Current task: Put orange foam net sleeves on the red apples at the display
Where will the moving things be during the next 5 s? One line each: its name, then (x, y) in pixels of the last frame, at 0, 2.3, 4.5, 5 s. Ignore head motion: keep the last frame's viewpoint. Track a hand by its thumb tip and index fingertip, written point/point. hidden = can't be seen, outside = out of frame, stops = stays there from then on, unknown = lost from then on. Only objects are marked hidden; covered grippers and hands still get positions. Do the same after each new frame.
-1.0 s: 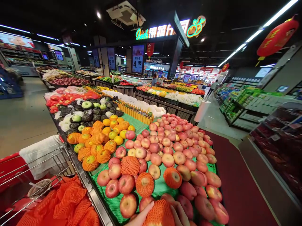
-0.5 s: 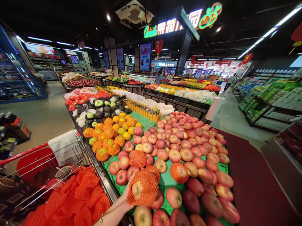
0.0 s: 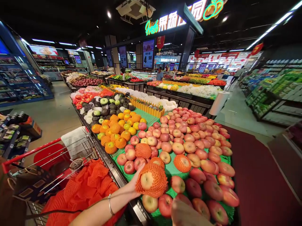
apple in orange foam net: hidden (166, 186) (144, 191) (162, 193)

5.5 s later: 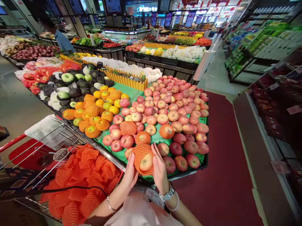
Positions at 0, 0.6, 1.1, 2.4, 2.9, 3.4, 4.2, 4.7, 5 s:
apple in orange foam net: (144, 159) (148, 161) (145, 155) (152, 153) (156, 142) (154, 142) (158, 140) stops
orange foam net sleeve: hidden hidden hidden hidden hidden hidden (89, 152) (138, 153) (138, 157)
right hand: (153, 157)/(149, 145) (140, 171)/(160, 155) (145, 168)/(153, 146) (149, 161)/(150, 146) (152, 146)/(157, 139) (150, 149)/(157, 135) (150, 162)/(147, 160) (153, 155)/(150, 152) (146, 158)/(144, 156)

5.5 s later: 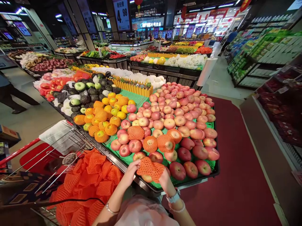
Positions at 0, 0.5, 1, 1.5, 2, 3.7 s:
orange foam net sleeve: (151, 169) (152, 168) (89, 147) (90, 148) (91, 150) (122, 144)
right hand: (151, 170)/(150, 166) (149, 172)/(149, 169) (142, 203)/(140, 204) unknown

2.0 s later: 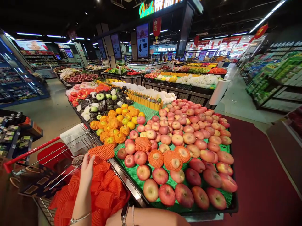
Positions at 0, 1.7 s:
orange foam net sleeve: (101, 153) (129, 152)
left hand: (95, 154)/(94, 152) (121, 152)/(122, 149)
right hand: outside (125, 218)/(127, 217)

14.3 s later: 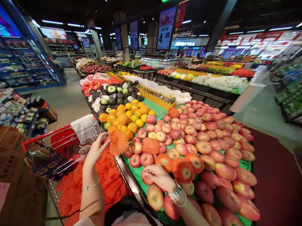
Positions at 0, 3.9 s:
orange foam net sleeve: (117, 141) (163, 161)
left hand: (112, 140)/(112, 138) (162, 166)/(161, 170)

